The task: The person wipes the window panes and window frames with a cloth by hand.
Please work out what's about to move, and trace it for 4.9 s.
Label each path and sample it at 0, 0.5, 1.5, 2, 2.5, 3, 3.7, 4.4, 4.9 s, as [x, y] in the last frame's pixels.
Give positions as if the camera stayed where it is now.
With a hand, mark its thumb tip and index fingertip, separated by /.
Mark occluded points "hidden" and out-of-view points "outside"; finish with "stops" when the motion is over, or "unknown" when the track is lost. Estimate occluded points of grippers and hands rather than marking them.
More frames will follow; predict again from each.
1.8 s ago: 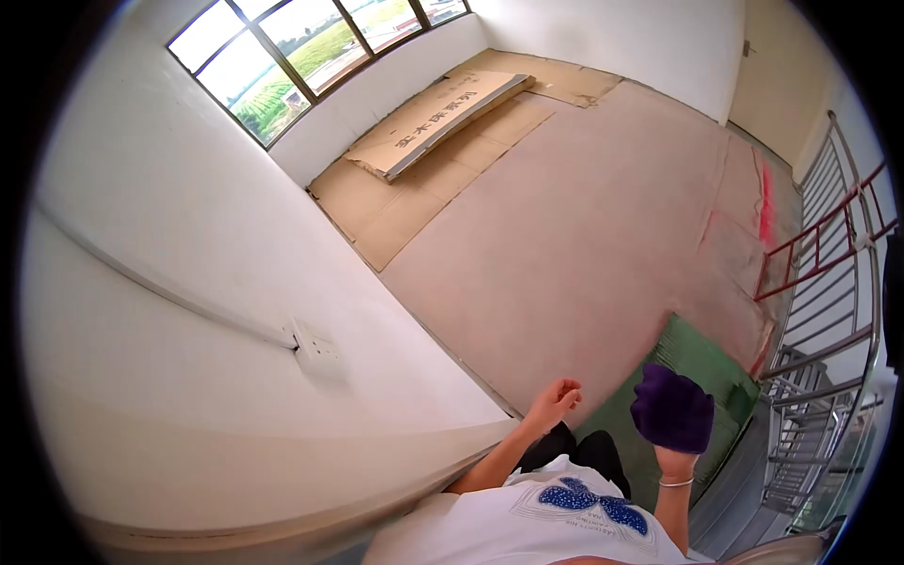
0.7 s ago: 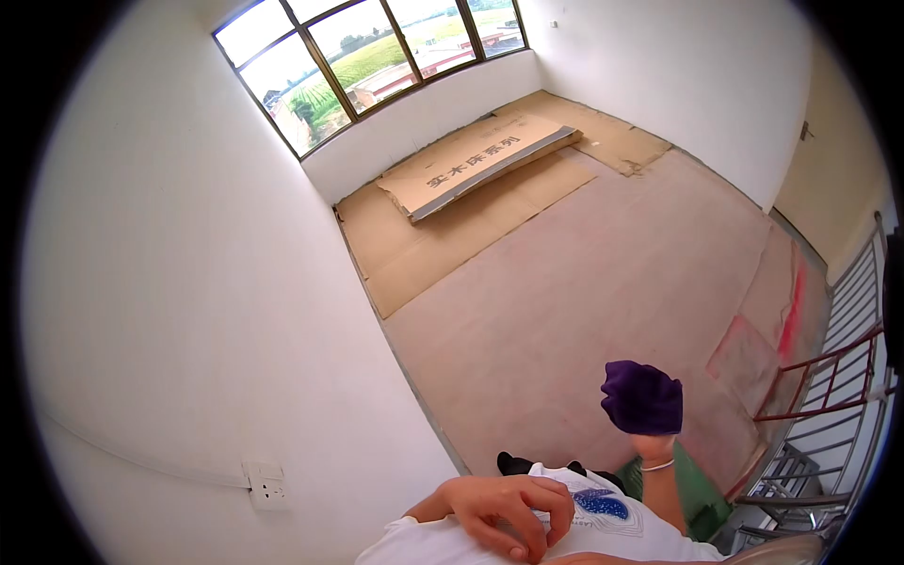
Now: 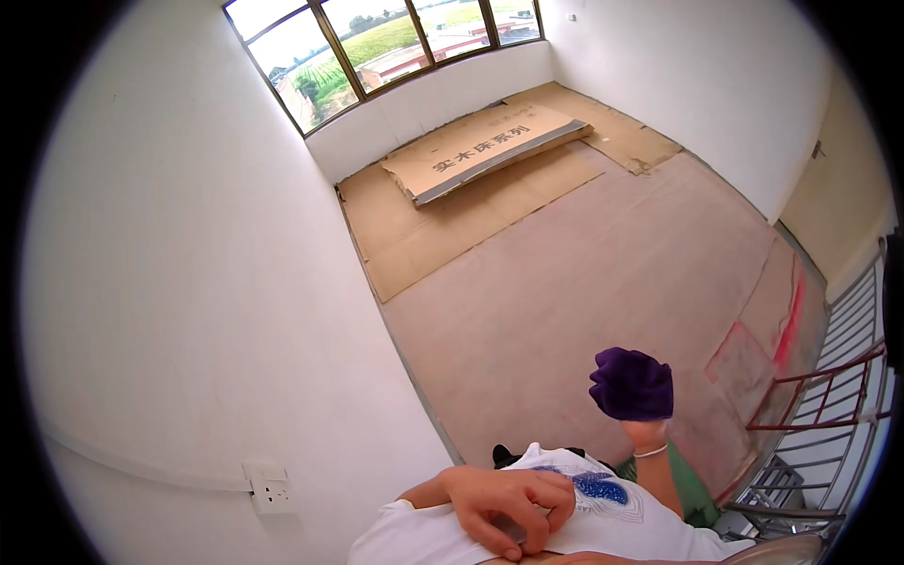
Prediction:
purple cleaning cloth: [631, 386] [628, 385] [565, 377] [475, 380] [446, 438] outside outside outside outside
left hand: [515, 562]/[536, 557] [511, 560]/[533, 553] [448, 559]/[470, 557] [401, 561]/[435, 551] [466, 509]/[475, 502] outside outside outside outside
right hand: [637, 380]/[622, 363] [625, 378]/[610, 363] [552, 373]/[542, 359] [453, 399]/[449, 376] [438, 447]/[424, 450] outside outside outside outside

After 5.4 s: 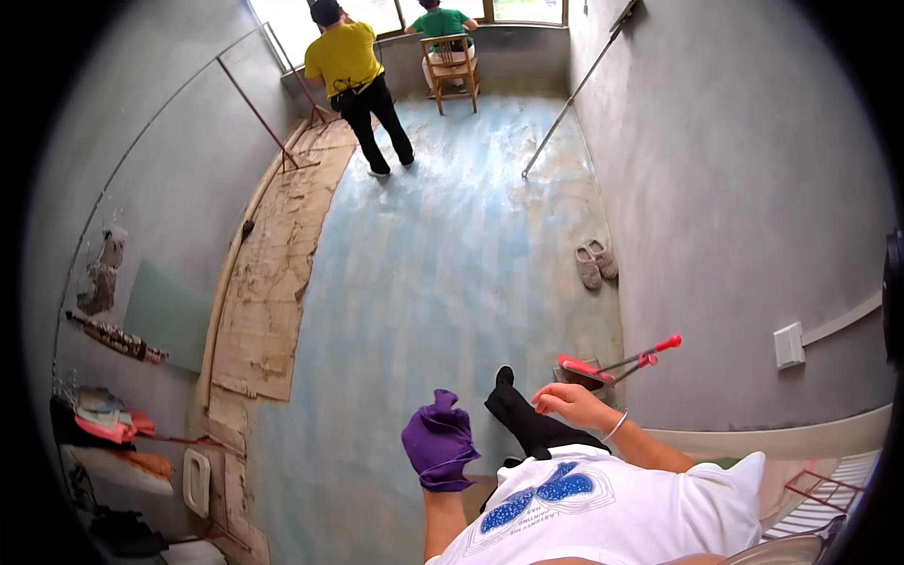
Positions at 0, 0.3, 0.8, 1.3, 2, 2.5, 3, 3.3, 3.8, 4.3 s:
purple cleaning cloth: [439, 442] [408, 317] [391, 191] [444, 79] [509, 49] [498, 31] [519, 25] [530, 17] [532, 4] outside
left hand: [456, 410]/[450, 397] [430, 289]/[426, 281] [408, 176]/[405, 172] [440, 82]/[443, 80] [417, 129]/[417, 129] [448, 74]/[448, 78] [474, 56]/[474, 58] [472, 61]/[472, 62] [497, 39]/[497, 40] outside
right hand: [543, 397]/[536, 402] [506, 292]/[499, 298] [498, 183]/[491, 190] [468, 85]/[453, 89] [517, 46]/[510, 46] [506, 28]/[501, 29] [526, 23]/[522, 24] [536, 15]/[532, 16] [530, 3]/[531, 4] outside

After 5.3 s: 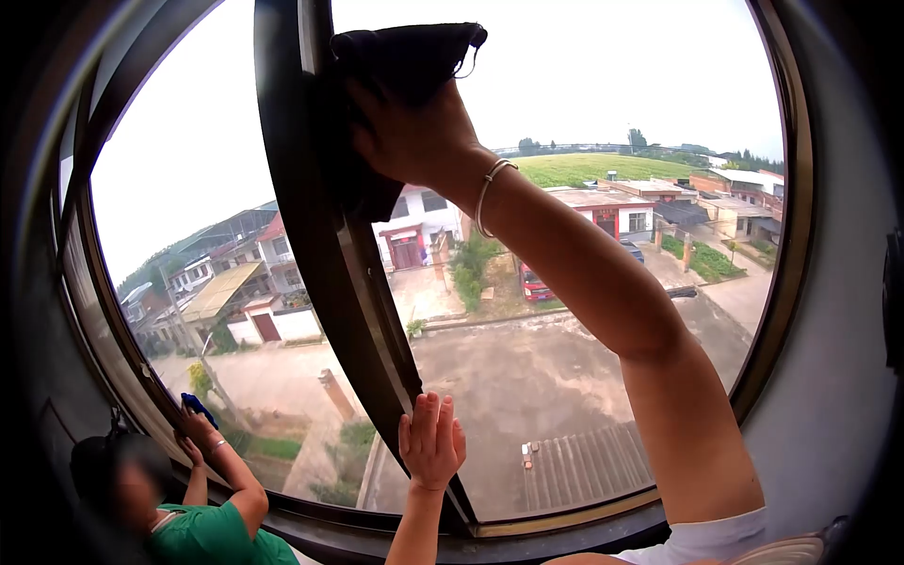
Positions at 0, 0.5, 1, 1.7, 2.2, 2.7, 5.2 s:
purple cleaning cloth: [400, 71] [485, 12] [417, 49] [500, 16] hidden hidden hidden
right hand: [357, 129]/[354, 83] outside outside [513, 14]/outside unknown

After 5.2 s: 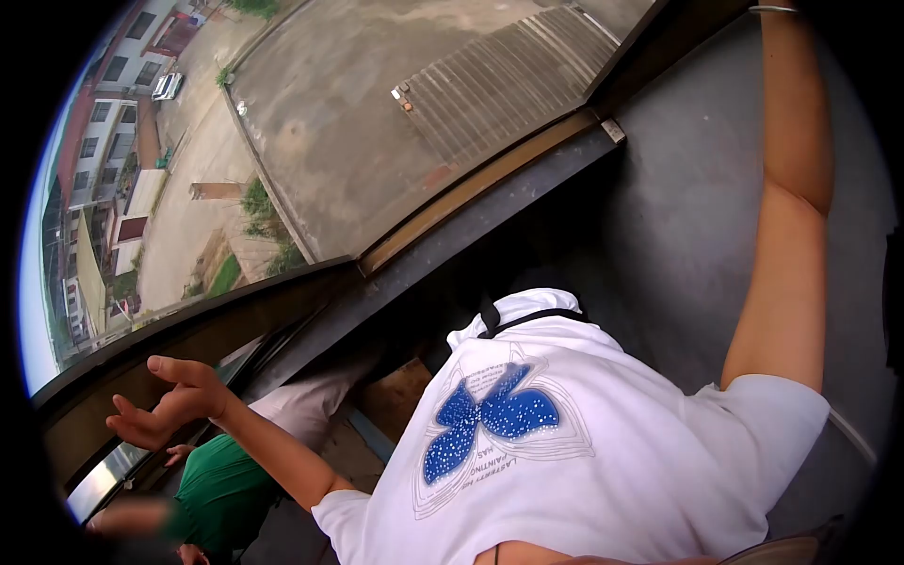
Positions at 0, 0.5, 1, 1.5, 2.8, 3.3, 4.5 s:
purple cleaning cloth: hidden [438, 32] hidden [214, 170] hidden hidden hidden

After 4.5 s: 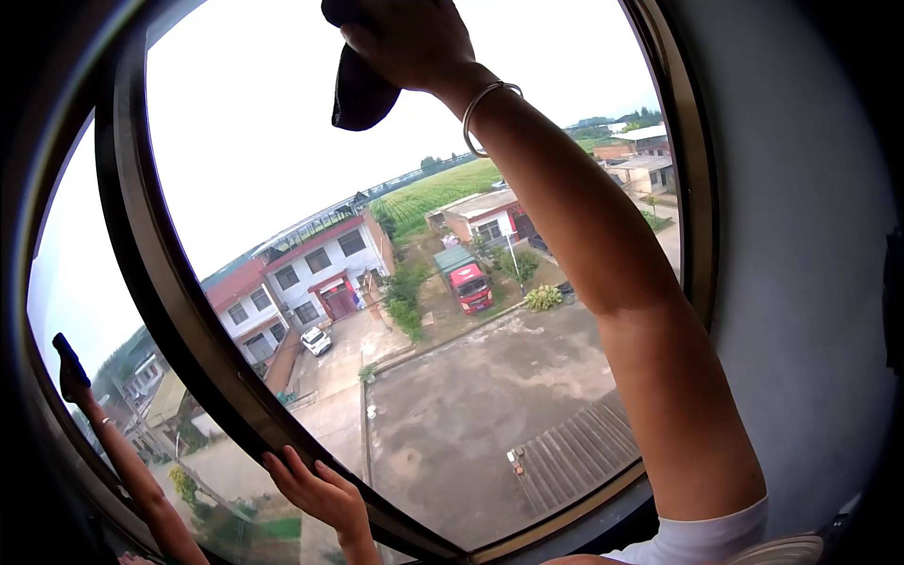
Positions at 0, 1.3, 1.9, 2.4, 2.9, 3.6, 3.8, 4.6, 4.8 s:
purple cleaning cloth: [364, 71] [396, 68] [424, 99] [312, 388] [255, 292] [376, 445] [405, 472] [433, 473] [409, 394]
left hand: [313, 465]/[283, 447] [315, 464]/[288, 447] [331, 461]/[287, 447] [314, 465]/[284, 451] [311, 466]/[265, 462] [313, 474]/[257, 472] [323, 485]/[262, 481] [327, 480]/[264, 484] [317, 471]/[257, 475]
right hand: [359, 15]/outside [384, 8]/outside [385, 59]/[373, 28] [340, 423]/[304, 406] [196, 254]/[163, 237] [371, 468]/[358, 450] [397, 499]/[390, 481] [446, 488]/[433, 474] [406, 361]/[383, 333]

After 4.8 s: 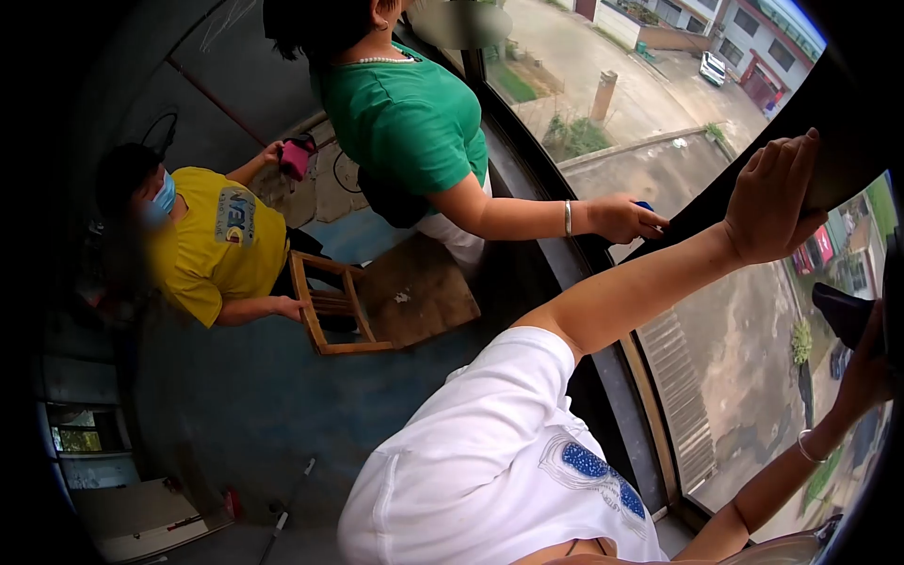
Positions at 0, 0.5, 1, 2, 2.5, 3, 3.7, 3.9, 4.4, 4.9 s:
purple cleaning cloth: [852, 316] [744, 295] hidden [741, 319] [784, 315] [775, 366] outside hidden hidden hidden
left hand: [819, 224]/[802, 131] [820, 193]/[805, 110] [847, 189]/[847, 138] [853, 225]/[859, 179] [851, 212]/[855, 167] [870, 338]/[885, 264] unknown

